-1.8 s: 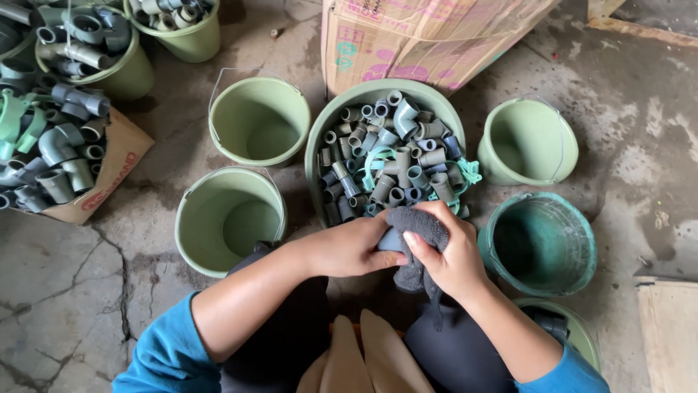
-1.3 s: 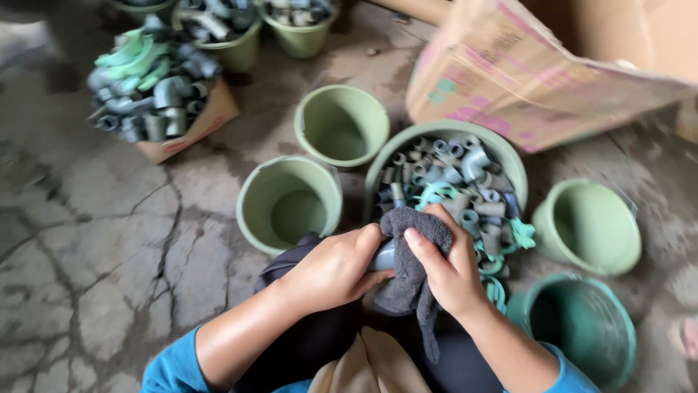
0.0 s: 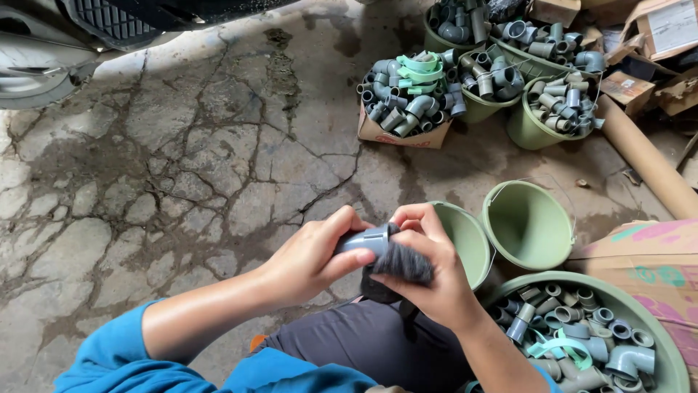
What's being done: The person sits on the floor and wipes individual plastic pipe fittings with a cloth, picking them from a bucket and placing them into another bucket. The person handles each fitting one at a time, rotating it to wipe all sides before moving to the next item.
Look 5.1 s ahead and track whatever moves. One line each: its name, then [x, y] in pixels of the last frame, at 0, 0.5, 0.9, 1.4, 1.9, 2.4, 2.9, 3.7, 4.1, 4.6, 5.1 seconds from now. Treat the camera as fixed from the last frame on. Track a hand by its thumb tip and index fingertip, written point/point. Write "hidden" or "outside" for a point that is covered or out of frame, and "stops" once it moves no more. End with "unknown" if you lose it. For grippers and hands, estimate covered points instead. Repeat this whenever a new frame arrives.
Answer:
dark grey cloth with lime-green patch: [401, 267] [407, 277] [405, 282] [405, 267] [515, 301] outside outside outside outside outside outside
grey straight pipe coupling: [365, 242] [357, 289] [355, 275] [374, 256] [464, 251] outside outside outside outside outside outside
left hand: [373, 255]/[357, 240] [382, 264]/[354, 288] [376, 246]/[354, 282] [371, 221]/[363, 255] [456, 229]/[445, 248] [655, 386]/[623, 389] outside outside outside outside outside
right hand: [374, 274]/[379, 255] [396, 314]/[386, 307] [383, 297]/[384, 258] [398, 258]/[397, 235] [503, 303]/[534, 278] outside outside outside outside outside outside

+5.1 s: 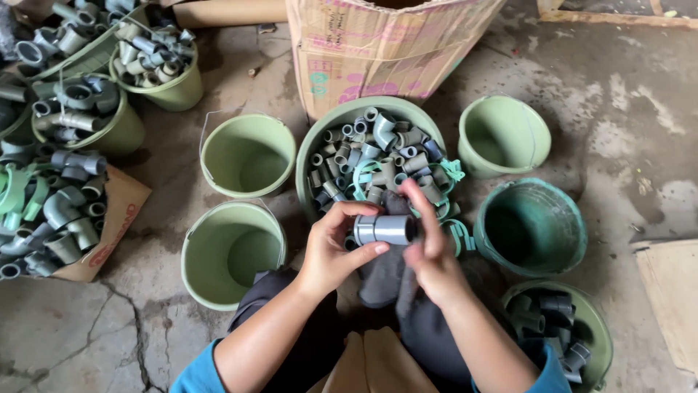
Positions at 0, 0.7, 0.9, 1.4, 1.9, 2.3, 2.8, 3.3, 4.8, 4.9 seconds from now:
dark grey cloth with lime-green patch: [390, 273] [390, 278] [418, 298] [526, 291] [542, 303] [540, 300] [457, 214] [367, 201] [456, 181] [456, 190]
grey straight pipe coupling: [384, 229] [374, 233] [410, 256] [585, 348] [539, 320] [549, 315] [584, 327] stops
left hand: [388, 249]/[375, 212] [396, 264]/[403, 246] [429, 285]/[441, 240] [533, 298]/[527, 275] [564, 303]/[533, 284] [569, 304]/[524, 276] [463, 248]/[445, 212] [379, 201]/[361, 172] [361, 148]/[370, 135] [359, 147]/[370, 139]
right hand: [406, 237]/[409, 181] [430, 248]/[435, 224] [517, 273]/[499, 247] [673, 355]/[649, 339] [574, 329]/[588, 316] [592, 308]/[600, 301] [450, 211]/[451, 193] [365, 194]/[369, 181] [510, 128]/[478, 117] [520, 139]/[488, 127]

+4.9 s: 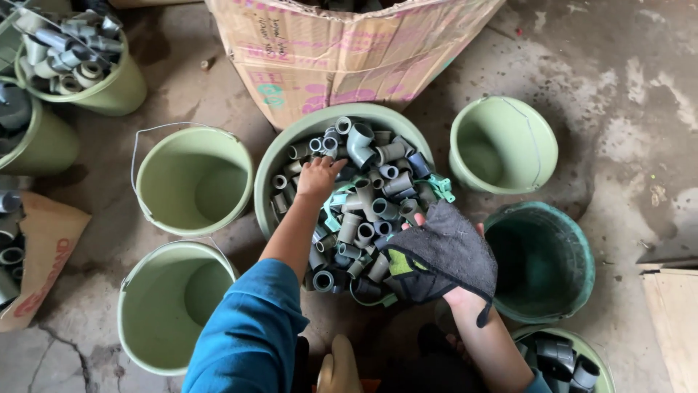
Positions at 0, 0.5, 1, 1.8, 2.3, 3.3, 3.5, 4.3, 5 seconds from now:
dark grey cloth with lime-green patch: [444, 255] [451, 275] [431, 372] outside [404, 333] outside outside [326, 323] [362, 365]
grey pipe elbow fitting: [342, 170] [335, 162] [344, 311] [326, 364] [352, 365] outside outside [296, 349] [308, 367]
left hand: [331, 172]/[344, 162] [328, 182]/[324, 139] [318, 305]/[334, 286] [325, 364]/[322, 339] [309, 366]/[339, 350] outside/[327, 371] outside/[316, 351] [308, 341]/[290, 314] [274, 337]/[289, 286]
right hand: [528, 193]/[487, 179] [486, 200]/[429, 177] [448, 307]/[372, 278] outside/[400, 335] [401, 296]/[374, 276] outside/[329, 348] outside/[320, 342] [309, 349]/[335, 298] [339, 354]/[338, 334]

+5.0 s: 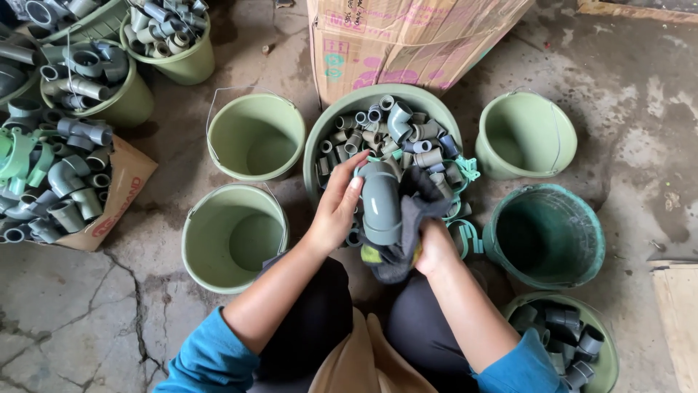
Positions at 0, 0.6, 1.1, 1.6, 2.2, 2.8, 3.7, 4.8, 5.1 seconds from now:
dark grey cloth with lime-green patch: [410, 227] [449, 198] [403, 214] [420, 213] [424, 242] [422, 258] [413, 221] [407, 239] [442, 215]
grey pipe elbow fitting: [380, 202] [368, 204] [385, 243] [383, 209] [346, 195] [384, 221] [361, 239] [370, 235] [362, 217]
left hand: [357, 180]/[368, 152] [370, 214]/[361, 184] [388, 265]/[388, 226] [370, 217]/[386, 198] [323, 185]/[349, 170] [382, 240]/[395, 211] [366, 215]/[376, 241] [363, 214]/[377, 214] [347, 195]/[378, 213]
right hand: [393, 216]/[393, 205] [455, 202]/[447, 170] [385, 195]/[395, 201] [458, 175]/[410, 165] [442, 196]/[408, 212] [423, 216]/[422, 214] [420, 228]/[387, 222] [377, 252]/[399, 231] [433, 237]/[440, 197]

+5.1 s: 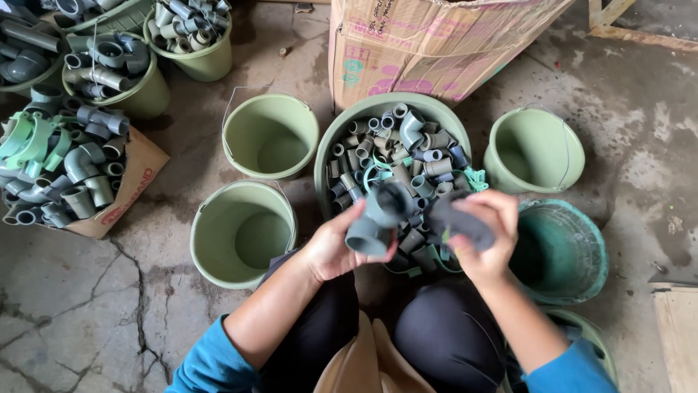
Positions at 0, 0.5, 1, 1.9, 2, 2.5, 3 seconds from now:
dark grey cloth with lime-green patch: [460, 222] [423, 253] [435, 263] [429, 216] [430, 218] [421, 282] [468, 241]
grey pipe elbow fitting: [378, 218] [385, 232] [407, 249] [381, 256] [382, 257] [383, 227] [376, 218]
left hand: [366, 196]/[394, 216] [397, 250]/[394, 208] [412, 256]/[407, 218] [391, 220]/[387, 261] [394, 223]/[388, 264] [389, 227]/[381, 206] [395, 242]/[379, 191]
right hand: [451, 242]/[459, 203] [435, 192]/[405, 204] [404, 211]/[409, 225] [405, 258]/[407, 256] [404, 255]/[403, 253] [399, 270]/[397, 257] [493, 224]/[477, 213]

